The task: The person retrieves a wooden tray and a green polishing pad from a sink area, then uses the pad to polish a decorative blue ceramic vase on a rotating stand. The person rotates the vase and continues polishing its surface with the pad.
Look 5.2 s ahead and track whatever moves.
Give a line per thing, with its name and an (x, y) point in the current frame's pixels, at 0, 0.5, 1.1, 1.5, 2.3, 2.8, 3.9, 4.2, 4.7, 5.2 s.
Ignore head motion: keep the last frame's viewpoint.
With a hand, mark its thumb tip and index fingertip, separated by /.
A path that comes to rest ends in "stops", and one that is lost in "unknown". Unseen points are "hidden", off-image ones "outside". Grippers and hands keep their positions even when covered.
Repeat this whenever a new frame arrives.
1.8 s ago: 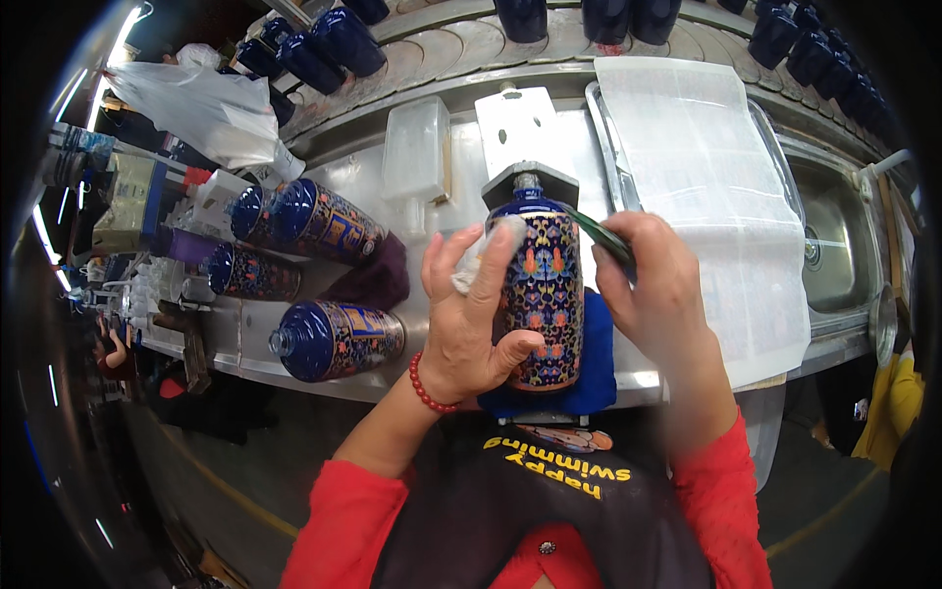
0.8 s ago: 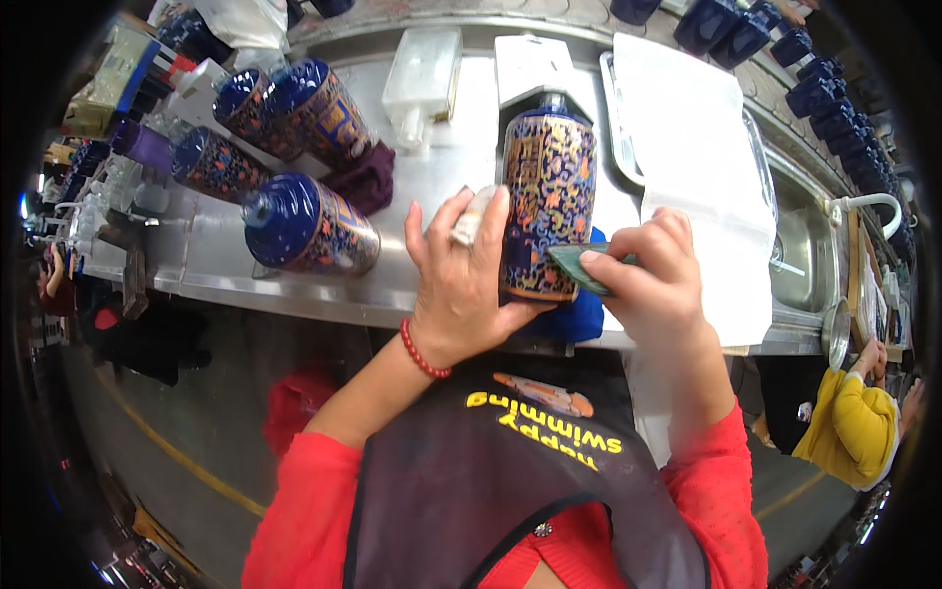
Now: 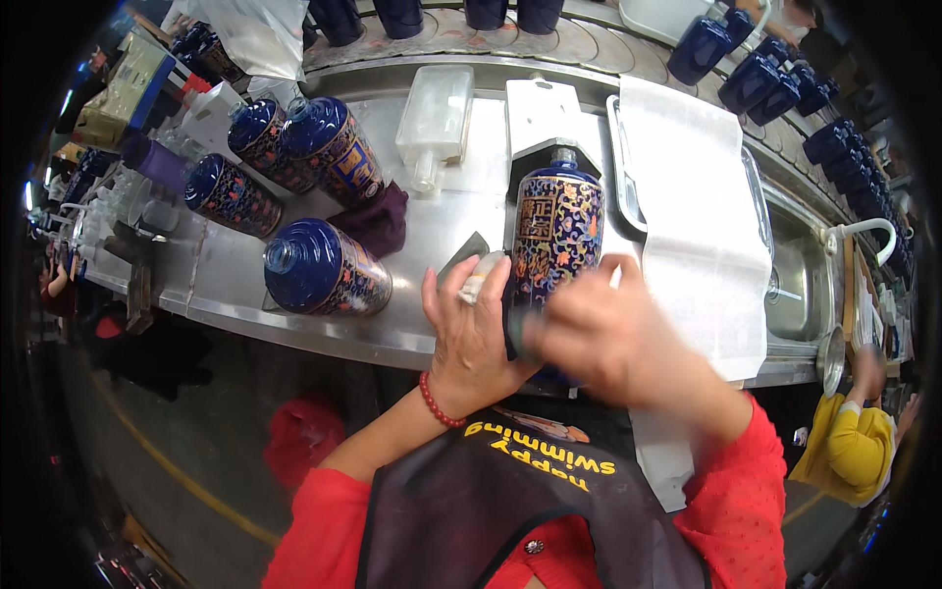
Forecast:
green polishing pad: (524, 330) (578, 269) (584, 250) (640, 239) (624, 232) (545, 276) (556, 367) (634, 264) (642, 259) hidden
left hand: (548, 351)/(502, 260) (549, 348)/(507, 264) (557, 370)/(536, 272) (567, 331)/(571, 244) (566, 281)/(568, 216) (540, 347)/(536, 280) (543, 350)/(512, 268) (570, 358)/(560, 267) (573, 328)/(541, 233) (576, 329)/(545, 222)
right hand: (566, 330)/(564, 323) (587, 290)/(588, 270) (590, 264)/(593, 255) (638, 253)/(644, 241) (617, 254)/(625, 234) (573, 289)/(583, 283) (580, 328)/(575, 322) (634, 270)/(637, 261) (637, 272)/(636, 245) (597, 285)/(570, 234)

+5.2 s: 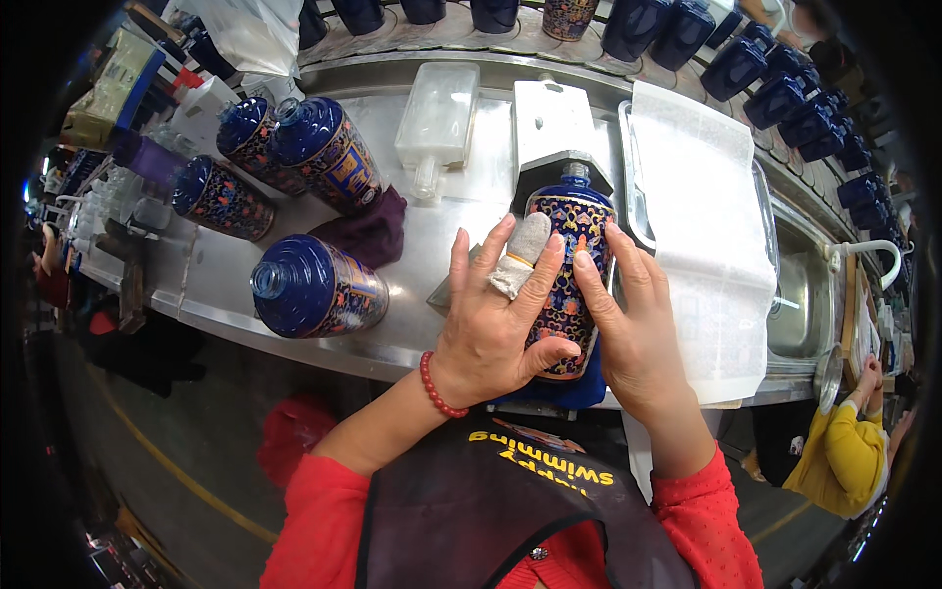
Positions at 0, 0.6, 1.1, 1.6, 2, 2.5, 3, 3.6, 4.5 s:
left hand: (581, 359)/(554, 243) (579, 347)/(556, 233) (574, 349)/(553, 233) (563, 371)/(546, 257) (558, 367)/(542, 263) (559, 373)/(547, 268) (555, 369)/(549, 272) (547, 373)/(551, 289) (539, 389)/(552, 306)
right hand: (603, 309)/(579, 257) (611, 295)/(584, 239) (607, 309)/(582, 255) (610, 321)/(582, 269) (604, 326)/(578, 272) (606, 326)/(577, 271) (606, 328)/(576, 273) (608, 336)/(577, 280) (607, 355)/(577, 302)

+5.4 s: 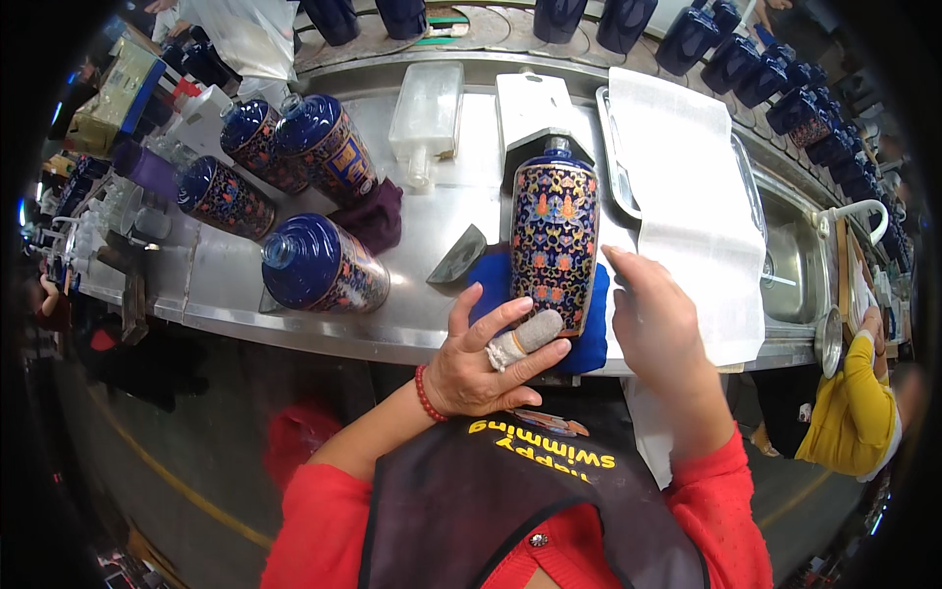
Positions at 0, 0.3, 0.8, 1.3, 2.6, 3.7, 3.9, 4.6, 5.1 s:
green polishing pad: (581, 177) (568, 146) (637, 256) hidden (542, 181) (592, 150) (549, 356) (562, 350) (604, 188)
left hand: (544, 399)/(561, 345) (548, 399)/(565, 356) (550, 337)/(561, 269) (547, 302)/(538, 220) (510, 327)/(477, 237) (553, 344)/(507, 258) (552, 340)/(507, 252) stops
right hand: (616, 296)/(605, 257) (570, 184)/(564, 157) (636, 255)/(639, 221) (590, 279)/(568, 224) (551, 202)/(553, 183) (573, 213)/(573, 196) (566, 315)/(561, 303) (582, 311)/(569, 299) (591, 239)/(585, 223)

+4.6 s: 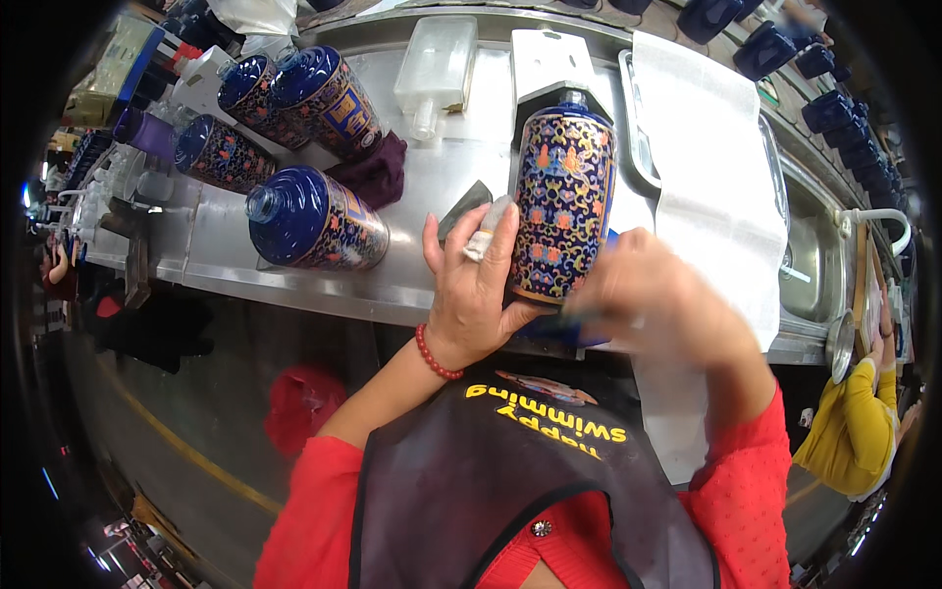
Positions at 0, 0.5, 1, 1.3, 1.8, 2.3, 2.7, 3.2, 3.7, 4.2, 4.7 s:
green polishing pad: (567, 321) (624, 148) (579, 275) (563, 319) (574, 200) (582, 223) (635, 179) (572, 344) (624, 107) (560, 337) (621, 200)
right hand: (591, 280)/(578, 265) (606, 202)/(601, 184) (589, 264)/(587, 249) (584, 273)/(574, 260) (595, 238)/(592, 218) (605, 232)/(603, 214) (611, 245)/(610, 228) (592, 301)/(587, 292) (596, 180)/(600, 152) (583, 286)/(575, 277) (610, 249)/(606, 227)

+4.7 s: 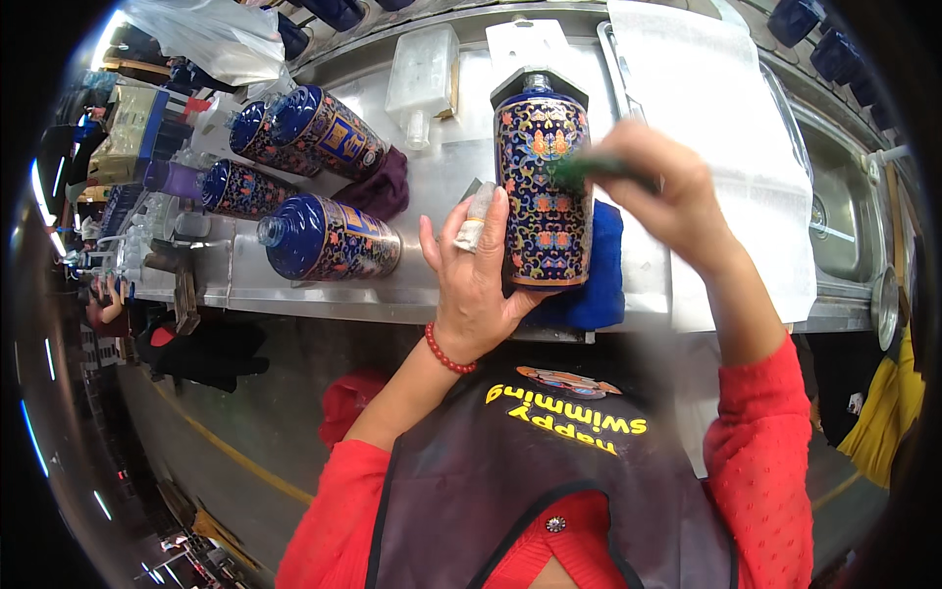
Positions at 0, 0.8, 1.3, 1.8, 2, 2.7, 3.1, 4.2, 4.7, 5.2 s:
green polishing pad: (592, 172) (630, 68) (676, 178) hidden hidden hidden hidden (619, 160) stops
left hand: (560, 288)/(496, 190) (518, 151)/(519, 76) (534, 140)/(536, 82) (548, 166)/(534, 106) (551, 174)/(535, 107) (552, 184)/(532, 109) (551, 204)/(533, 96) (543, 285)/(523, 199) (538, 308)/(526, 229) (537, 316)/(533, 247)
right hand: (592, 224)/(579, 202) (612, 95)/(612, 84) (652, 185)/(654, 159) (601, 170)/(565, 117) (600, 167)/(566, 114) (610, 175)/(579, 112) (608, 249)/(620, 184) (557, 278)/(576, 190) (561, 300)/(566, 226) (562, 312)/(559, 243)

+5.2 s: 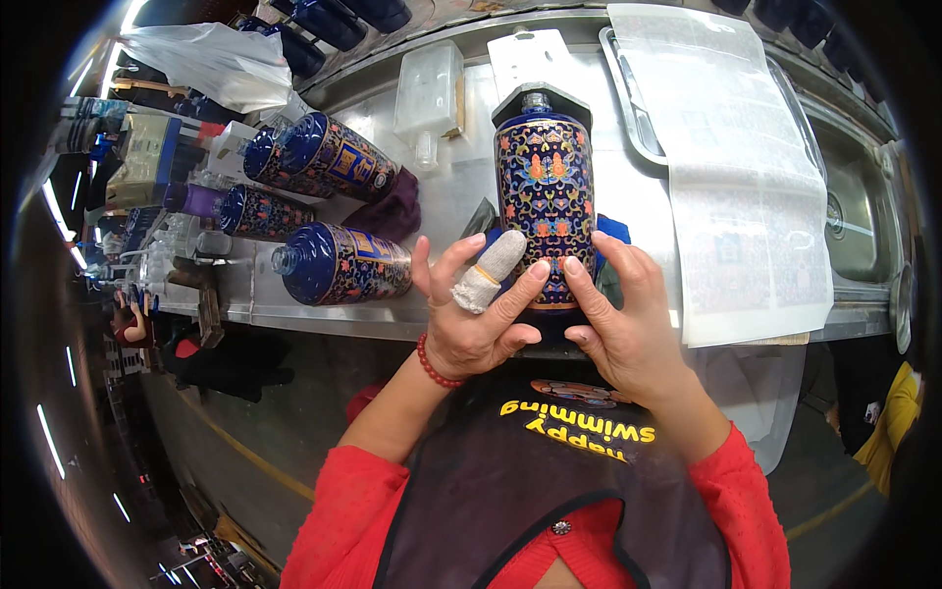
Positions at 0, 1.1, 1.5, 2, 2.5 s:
left hand: (543, 338)/(539, 268) (542, 287)/(523, 194) (554, 274)/(529, 177) (565, 269)/(533, 173) (565, 268)/(533, 171)
right hand: (571, 330)/(563, 264) (566, 270)/(573, 192) (564, 259)/(564, 182) (567, 241)/(560, 172) (568, 237)/(559, 168)

